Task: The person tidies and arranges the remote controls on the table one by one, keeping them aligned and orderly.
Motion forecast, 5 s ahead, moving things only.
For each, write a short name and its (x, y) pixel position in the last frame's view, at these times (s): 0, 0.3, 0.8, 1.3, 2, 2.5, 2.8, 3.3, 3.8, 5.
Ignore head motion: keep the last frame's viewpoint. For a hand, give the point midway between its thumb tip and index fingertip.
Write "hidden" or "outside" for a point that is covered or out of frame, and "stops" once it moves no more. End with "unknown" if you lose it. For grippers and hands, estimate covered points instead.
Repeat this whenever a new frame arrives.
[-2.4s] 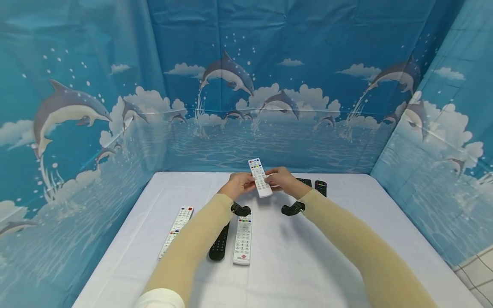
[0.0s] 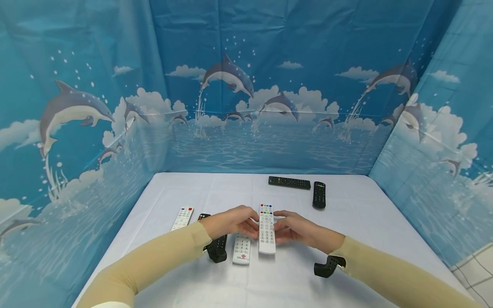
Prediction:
long rectangular black remote: (290, 182) (290, 182) (290, 182) (290, 182) (290, 182) (290, 182) (296, 179) (295, 180) (292, 181) (286, 173)
left hand: (267, 220) (266, 223) (265, 222) (265, 215) (277, 181) (280, 179) (281, 183) (284, 183) (295, 188) (286, 181)
right hand: (281, 220) (281, 226) (281, 229) (284, 225) (301, 180) (307, 169) (308, 173) (307, 182) (303, 186) (296, 181)

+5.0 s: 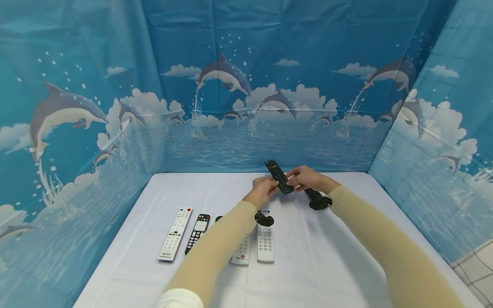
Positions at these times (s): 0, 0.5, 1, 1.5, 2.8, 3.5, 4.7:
long rectangular black remote: (279, 176) (280, 178) (284, 187) (289, 200) (288, 233) (287, 235) (289, 238)
left hand: (284, 180) (285, 181) (286, 187) (287, 193) (288, 220) (288, 220) (304, 173)
right hand: (294, 179) (294, 181) (297, 189) (304, 199) (306, 234) (305, 236) (328, 180)

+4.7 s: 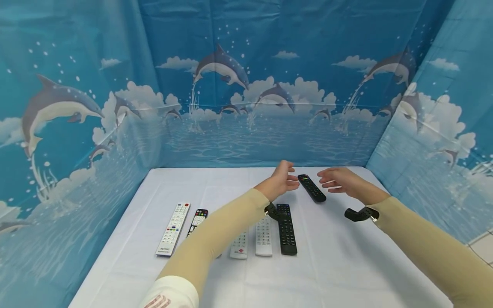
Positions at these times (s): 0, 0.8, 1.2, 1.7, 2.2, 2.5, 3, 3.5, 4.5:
short rounded black remote: (312, 188) (312, 188) (312, 188) (314, 191) (313, 195) (310, 194) (307, 190) (307, 195) (310, 220)
left hand: (302, 168) (303, 178) (304, 180) (306, 183) (311, 186) (308, 186) (306, 183) (306, 187) (309, 211)
right hand: (327, 175) (335, 176) (332, 179) (328, 185) (323, 189) (323, 189) (321, 185) (322, 189) (325, 214)

